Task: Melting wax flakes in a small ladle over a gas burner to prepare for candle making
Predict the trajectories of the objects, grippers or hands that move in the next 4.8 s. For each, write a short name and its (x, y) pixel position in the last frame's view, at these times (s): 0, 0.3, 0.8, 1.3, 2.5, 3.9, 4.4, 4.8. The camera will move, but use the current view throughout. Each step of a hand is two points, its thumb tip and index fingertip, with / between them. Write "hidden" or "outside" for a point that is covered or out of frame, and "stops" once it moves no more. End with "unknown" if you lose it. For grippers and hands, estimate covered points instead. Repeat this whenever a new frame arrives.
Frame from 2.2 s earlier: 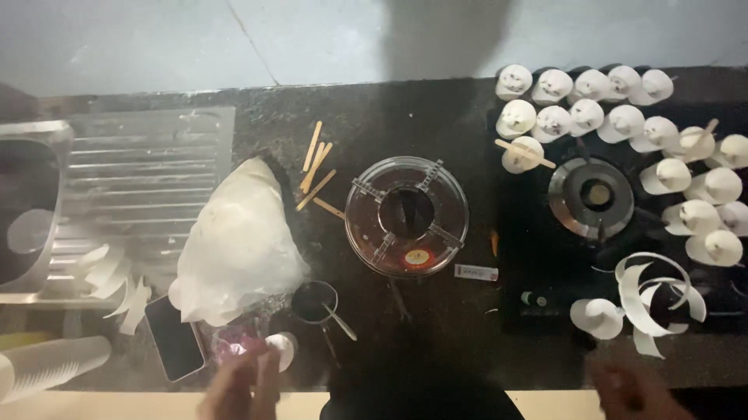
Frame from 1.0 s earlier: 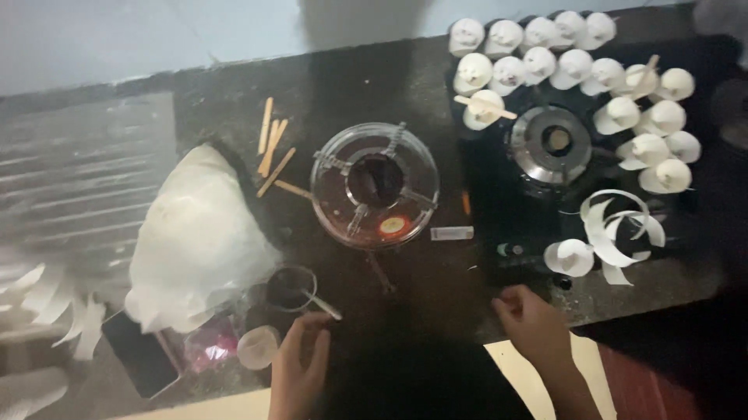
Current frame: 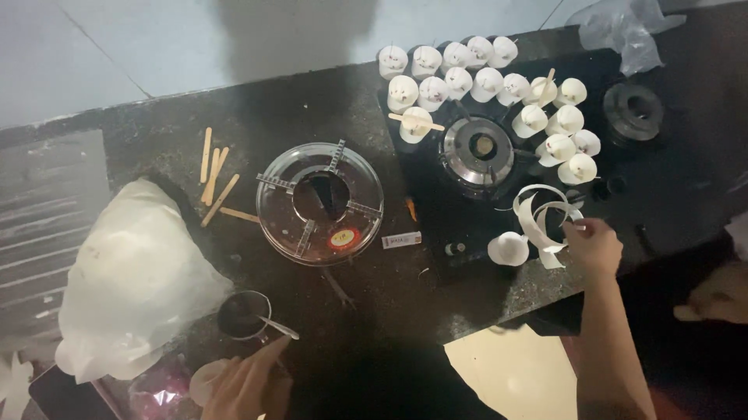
long curved white paper strip: (566, 212) (546, 211) (627, 197) (583, 228) (572, 216) (610, 192) (400, 352) (301, 340)
left hand: (282, 380)/(286, 338) (292, 383)/(297, 338) (319, 359)/(322, 321) (356, 352)/(360, 315) (333, 355)/(334, 320) (363, 345)/(367, 311) (384, 360)/(387, 354) (284, 359)/(298, 356)
right hand: (566, 226)/(573, 226) (546, 217)/(545, 209) (675, 200)/(675, 197) (621, 244)/(622, 243) (565, 208)/(582, 196) (628, 231)/(665, 212) (418, 341)/(414, 332) (356, 323)/(377, 308)

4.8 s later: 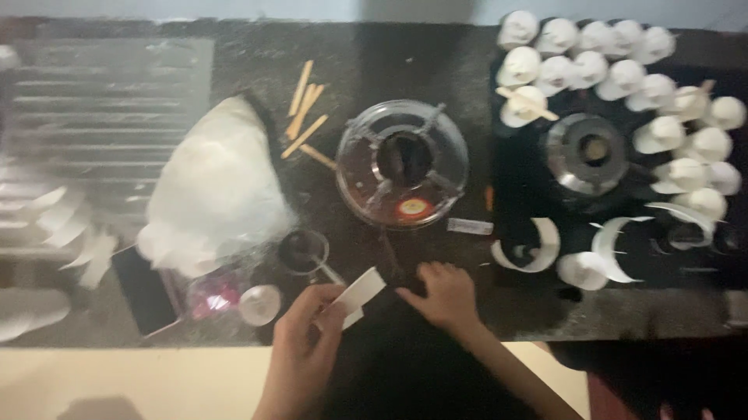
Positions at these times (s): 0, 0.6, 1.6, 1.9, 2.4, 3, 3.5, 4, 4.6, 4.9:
dark metal scissors: (392, 255) (426, 277) (499, 330) (492, 329) (485, 339) (479, 340) (475, 340) (478, 349) (492, 342) (497, 347)
long curved white paper strip: (358, 293) (407, 285) (474, 287) (473, 291) (454, 313) (424, 334) (422, 337) (420, 335) (417, 334) (421, 341)
left hand: (339, 305)/(351, 307) (390, 300)/(402, 289) (466, 290)/(457, 282) (463, 298)/(464, 259) (454, 311)/(491, 286) (449, 317)/(485, 298) (445, 326)/(489, 302) (441, 322)/(482, 300) (446, 326)/(488, 302) (450, 330)/(495, 311)
right hand: (399, 292)/(423, 285) (434, 293)/(443, 287) (499, 382)/(501, 397) (492, 380)/(504, 395) (494, 392)/(490, 403) (487, 395)/(500, 410) (493, 391)/(479, 377) (488, 393)/(479, 386) (476, 388)/(505, 406) (475, 389)/(512, 408)

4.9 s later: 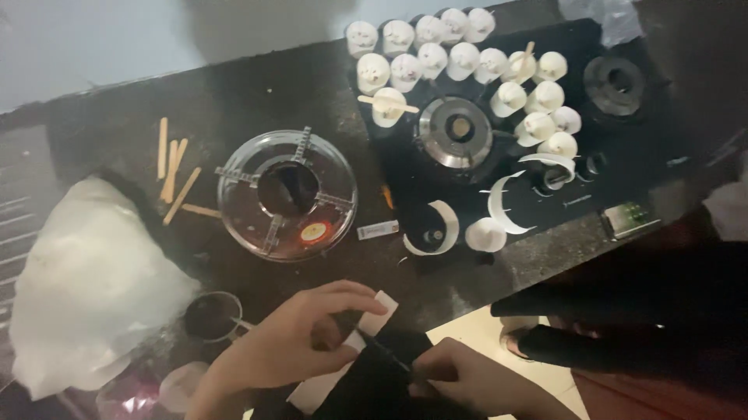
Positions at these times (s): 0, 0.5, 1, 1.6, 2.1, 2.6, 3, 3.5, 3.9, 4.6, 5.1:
dark metal scissors: (388, 355) (387, 353) (389, 352) (392, 308) (376, 292) stops
long curved white paper strip: (326, 375) (298, 373) (269, 375) (237, 376) (254, 360) (281, 373) (282, 377) (302, 359) (295, 364) (285, 363) (414, 249)
small white paper piece: hidden hidden hidden (331, 262) (249, 263) (274, 273) (275, 277) (285, 280) (273, 284) (304, 281) (271, 305)
curled white paper strip: (449, 230) (449, 230) (449, 230) (449, 230) (449, 230) (449, 231) (460, 235) (499, 208) stops
white paper cup: (485, 234) (485, 234) (485, 234) (485, 234) (485, 234) (485, 234) (485, 234) (485, 235) (484, 223) (469, 210) (469, 210)
left hand: (354, 351)/(388, 317) (351, 352)/(385, 321) (353, 355)/(384, 321) (325, 320)/(333, 272) (273, 304)/(252, 264) (293, 314)/(278, 270) (294, 316)/(280, 275) (298, 305)/(285, 276) (287, 307)/(274, 279) (327, 306)/(305, 278) (271, 308)/(260, 316)
right hand: (409, 391)/(445, 395) (406, 388)/(443, 387) (408, 385)/(445, 384) (423, 341)/(436, 332) (409, 290)/(414, 283) (432, 271)/(438, 246) (468, 260)/(467, 254) (469, 260)/(482, 245) (491, 240)/(498, 232) (392, 357)/(380, 335) (542, 224)/(548, 208)

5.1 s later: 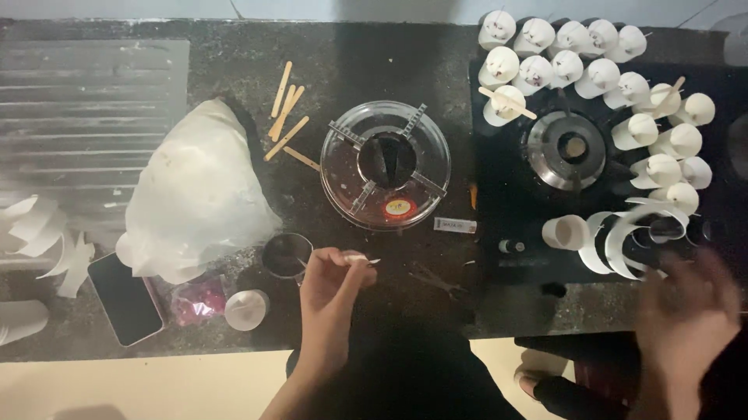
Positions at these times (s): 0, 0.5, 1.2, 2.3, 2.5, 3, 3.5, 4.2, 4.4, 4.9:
small lighter with white label: (455, 225) (451, 224) (507, 275) (467, 306) (474, 309) (455, 307) (449, 310) (457, 281) (434, 272) (412, 258)
small white paper piece: (361, 260) (359, 268) (380, 278) (404, 289) (398, 288) (413, 298) (413, 292) (361, 268) (348, 263) (351, 267)
left hand: (360, 263)/(348, 267) (355, 284)/(353, 284) (385, 287)/(369, 263) (393, 291)/(394, 296) (388, 288)/(390, 293) (391, 298)/(397, 290) (390, 295)/(389, 292) (351, 275)/(350, 276) (344, 274)/(350, 267) (347, 276)/(352, 275)
right hand: (648, 272)/(663, 258) (458, 233)/(459, 218) (504, 295)/(505, 268) (479, 296)/(457, 319) (494, 292)/(475, 307) (469, 290)/(449, 314) (450, 306)/(447, 305) (436, 285)/(438, 294) (416, 265)/(411, 266) (401, 259)/(406, 256)

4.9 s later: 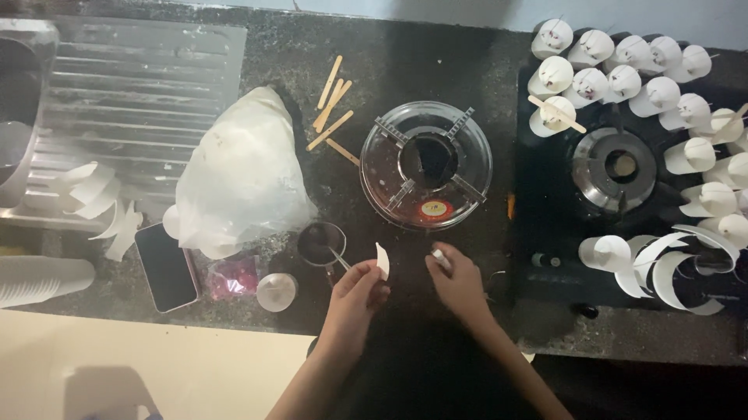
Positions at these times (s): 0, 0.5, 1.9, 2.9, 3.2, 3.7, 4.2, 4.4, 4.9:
small lighter with white label: (442, 260) (431, 261) (439, 252) (429, 254) (447, 256) (462, 304) stops
small white paper piece: (382, 261) (382, 259) (381, 259) (379, 258) (379, 260) (426, 266) (435, 279) (436, 281) (438, 285)
left hand: (377, 270)/(383, 269) (380, 269)/(382, 269) (374, 266)/(378, 265) (372, 264)/(374, 264) (372, 265)/(374, 265) (407, 273)/(406, 273) (416, 287)/(412, 282) (417, 288)/(411, 282) (422, 291)/(415, 284)
right hand: (430, 260)/(435, 257) (418, 269)/(421, 248) (417, 254)/(440, 265) (425, 258)/(434, 243) (435, 256)/(444, 259) (477, 284)/(461, 318) (471, 286)/(456, 307) (461, 287)/(459, 318) (466, 286)/(454, 304)

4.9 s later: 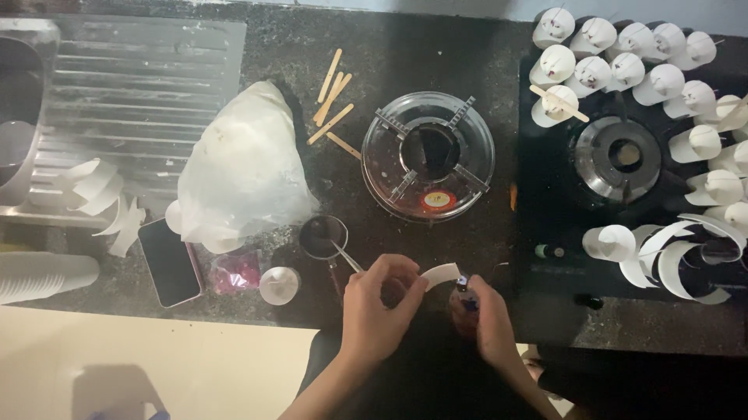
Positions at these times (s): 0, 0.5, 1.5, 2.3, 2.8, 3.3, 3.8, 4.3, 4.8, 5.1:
small lighter with white label: (466, 294) (495, 266) (495, 217) (495, 217) (495, 217) (495, 217) (495, 217) (492, 216) (495, 259) (521, 259)
dark metal scissors: (459, 278) (459, 278) (473, 295) (466, 324) (462, 312) (456, 277) (445, 260) (418, 258) (417, 261) (447, 268)
small white paper piece: (441, 275) (423, 263) (413, 261) (438, 233) (455, 238) (454, 215) (448, 198) (416, 191) (419, 194) (465, 211)
left hand: (424, 281)/(417, 275) (406, 270)/(412, 269) (402, 266)/(403, 267) (422, 241)/(420, 245) (435, 246)/(434, 243) (471, 325)/(458, 278) (460, 317)/(450, 280) (438, 310)/(427, 271) (435, 313)/(428, 275) (446, 327)/(444, 289)
right hand: (469, 277)/(457, 296) (499, 272)/(479, 282) (493, 325)/(499, 306) (481, 344)/(465, 336) (467, 343)/(452, 340) (453, 322)/(458, 335) (455, 306)/(447, 294) (479, 231)/(489, 219) (483, 262)/(478, 258) (547, 254)/(505, 252)

